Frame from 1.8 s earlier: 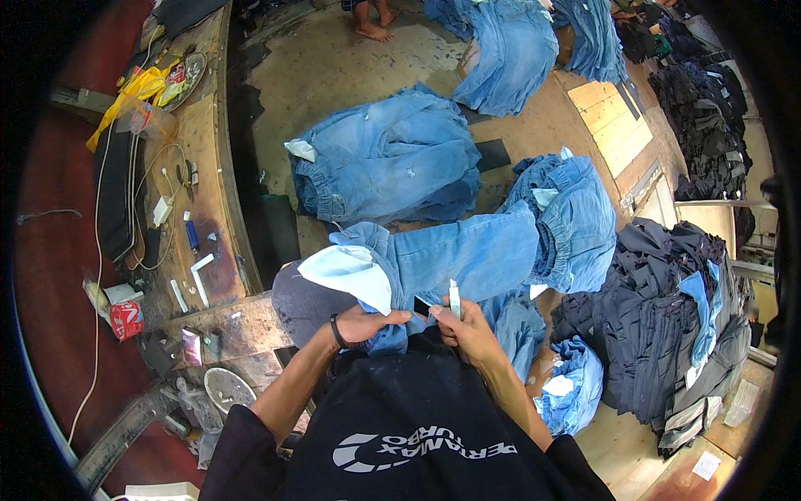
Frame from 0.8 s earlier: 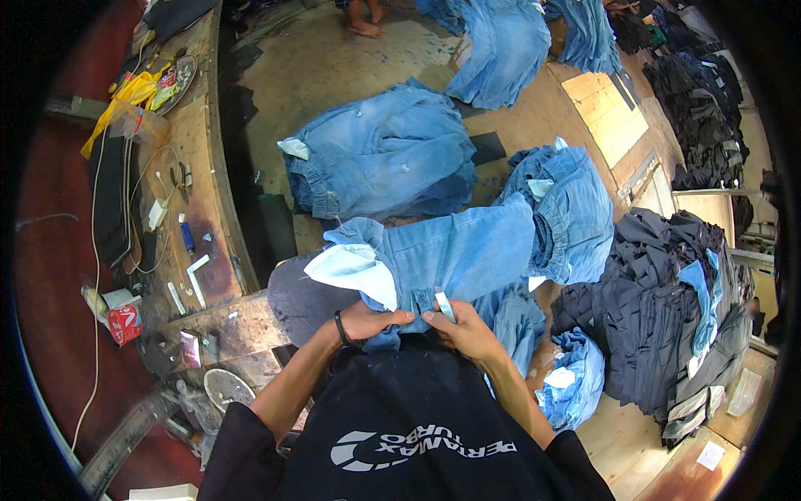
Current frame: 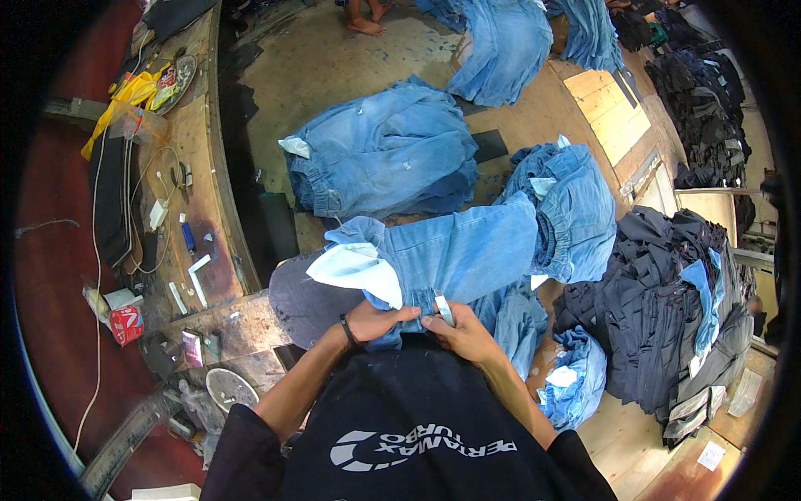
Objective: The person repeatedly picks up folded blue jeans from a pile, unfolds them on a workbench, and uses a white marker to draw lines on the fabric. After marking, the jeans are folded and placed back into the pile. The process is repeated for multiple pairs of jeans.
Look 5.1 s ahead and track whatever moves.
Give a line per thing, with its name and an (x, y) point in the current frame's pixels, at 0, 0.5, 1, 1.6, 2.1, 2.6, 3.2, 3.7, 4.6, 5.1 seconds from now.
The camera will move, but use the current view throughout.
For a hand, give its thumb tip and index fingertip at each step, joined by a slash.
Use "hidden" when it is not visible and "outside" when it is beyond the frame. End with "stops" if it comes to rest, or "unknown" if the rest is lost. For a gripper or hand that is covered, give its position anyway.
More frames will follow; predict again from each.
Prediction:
white marker: (443, 309) (437, 288) (442, 283) (461, 288) (459, 316) (442, 316) (439, 304) (463, 272) (429, 309) (415, 320)
left hand: (412, 313)/(413, 309) (413, 310)/(407, 309) (415, 311)/(409, 315) (412, 318)/(409, 318) (392, 310)/(397, 311) (387, 308)/(396, 295) (381, 300)/(396, 296) (378, 295)/(392, 290) (364, 291)/(393, 284) unknown
right hand: (424, 319)/(431, 324) (416, 295)/(421, 298) (420, 292)/(426, 303) (448, 288)/(448, 293) (455, 320)/(460, 316) (449, 310)/(457, 307) (444, 294)/(454, 291) (442, 283)/(453, 282) (425, 318)/(434, 296) (416, 327)/(425, 306)

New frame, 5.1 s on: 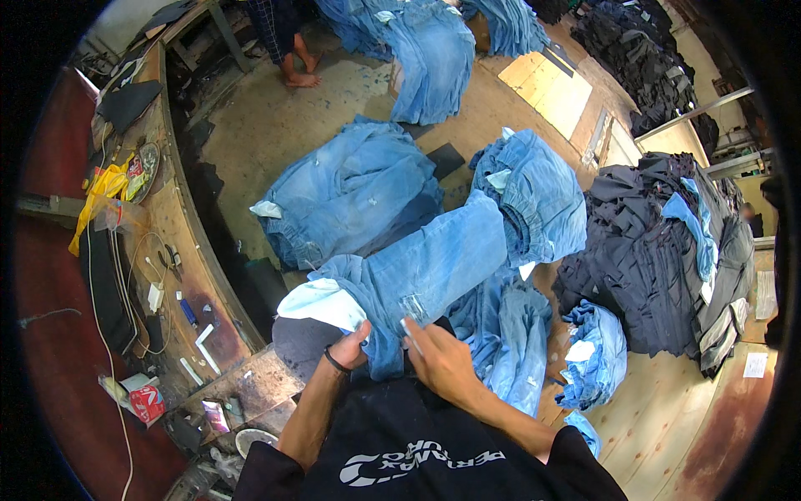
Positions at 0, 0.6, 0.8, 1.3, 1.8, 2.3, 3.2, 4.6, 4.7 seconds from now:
blue jeans: (402, 274) (401, 275) (401, 274) (402, 274) (402, 275) (402, 274) (410, 267) stops
white marker: (409, 333) (417, 337) (420, 336) (407, 350) (431, 326) (448, 318) (451, 301) (444, 290) (444, 293)
right hand: (412, 340)/(414, 318) (418, 352)/(417, 330) (420, 354)/(419, 330) (419, 360)/(417, 333) (422, 329)/(424, 321) (431, 312)/(434, 308) (436, 306)/(433, 310) (427, 300)/(425, 308) (428, 300)/(426, 308)

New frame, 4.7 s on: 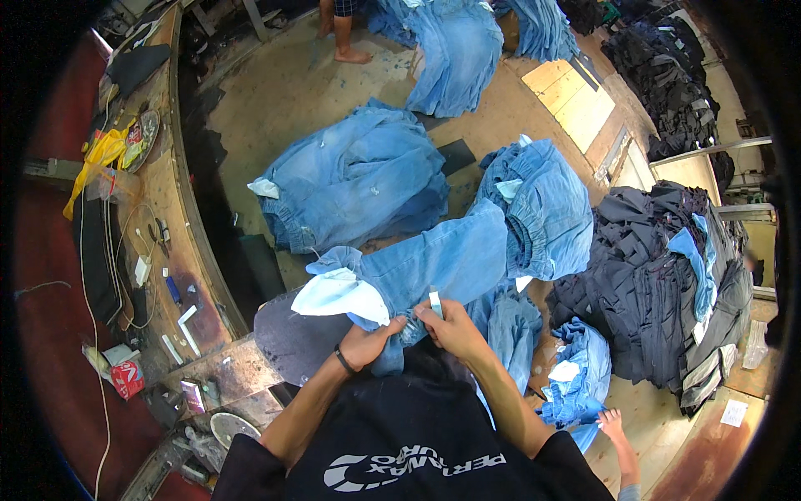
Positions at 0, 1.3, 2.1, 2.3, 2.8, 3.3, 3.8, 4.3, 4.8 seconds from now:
white marker: (436, 304) (434, 323) (432, 309) (439, 300) (445, 299) (429, 301) (423, 302) (436, 299) (426, 299)
left hand: (402, 323)/(404, 319) (409, 338)/(406, 329) (375, 338)/(375, 322) (378, 338)/(375, 321) (380, 333)/(380, 327) stops
right hand: (417, 310)/(414, 318) (418, 334)/(425, 339) (427, 313)/(434, 306) (425, 311)/(432, 303) (425, 307)/(428, 308) (417, 311)/(423, 309) (409, 312)/(416, 308) (417, 313)/(423, 308) (409, 314)/(417, 311)

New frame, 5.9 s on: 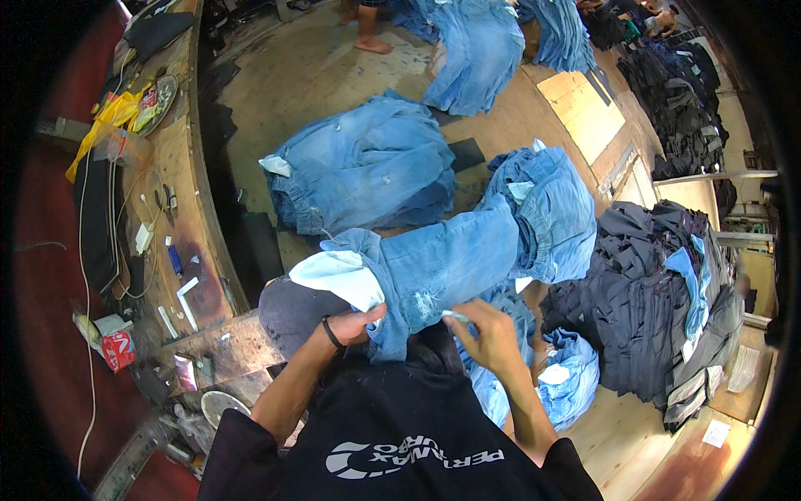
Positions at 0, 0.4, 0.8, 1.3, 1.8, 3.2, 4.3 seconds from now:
white marker: (456, 317) (454, 311) (454, 301) (456, 291) (451, 302) (582, 220) (464, 174)
left hand: (377, 302)/(397, 301) (372, 303)/(390, 295) (373, 301)/(386, 296) (371, 305)/(386, 298) (372, 308)/(382, 303) (342, 321)/(342, 300) (345, 295)/(347, 303)
right hand: (452, 317)/(456, 313) (450, 315)/(454, 309) (449, 306)/(455, 300) (451, 293)/(456, 289) (439, 316)/(446, 309) (574, 206)/(569, 221) (452, 173)/(457, 176)

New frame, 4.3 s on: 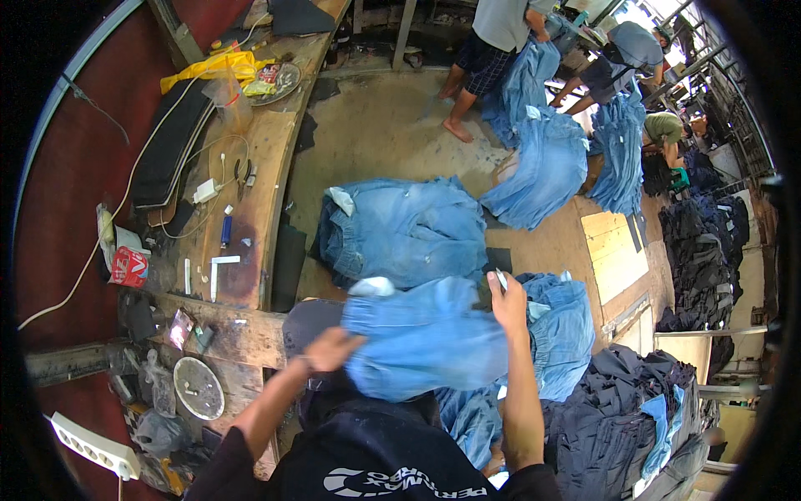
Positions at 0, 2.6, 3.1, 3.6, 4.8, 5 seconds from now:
blue jeans: (423, 341) (381, 342) stops
white marker: (502, 281) (494, 327) (494, 327) (494, 329) (480, 75) (468, 49)
right hand: (493, 277)/(495, 280) (489, 324)/(499, 325) (489, 323)/(499, 324) (489, 324)/(498, 326) (488, 113)/(483, 97) (475, 81)/(471, 62)

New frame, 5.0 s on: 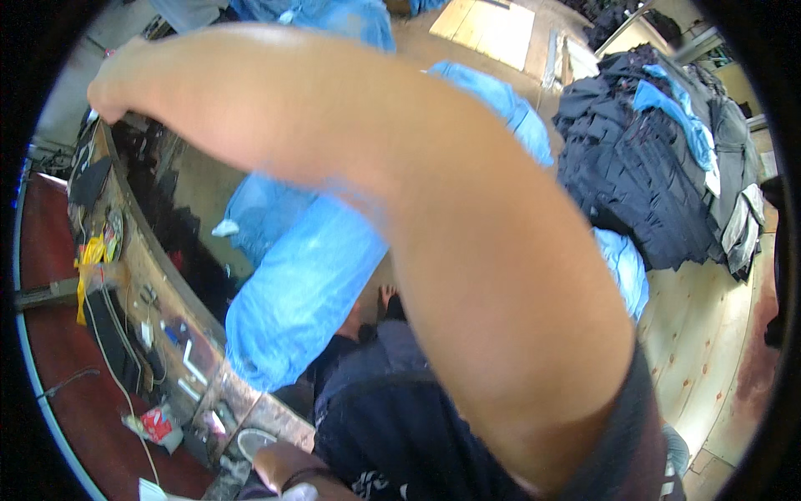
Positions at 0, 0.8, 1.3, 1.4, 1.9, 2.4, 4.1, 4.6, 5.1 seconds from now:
white marker: (94, 115) hidden hidden hidden (136, 129) (296, 175) (360, 176) (361, 177) (353, 184)
left hand: (447, 350)/(454, 319) (432, 321)/(436, 293) (436, 316)/(442, 284) (437, 317)/(443, 284) (307, 466)/(327, 428) outside unknown
right hand: (111, 116)/(109, 109) (105, 152)/(102, 141) (100, 154)/(97, 143) (99, 155)/(96, 143) (150, 139)/(159, 124) (284, 189)/(293, 184) (349, 186)/(355, 188) (350, 190)/(359, 192) (341, 192)/(349, 192)

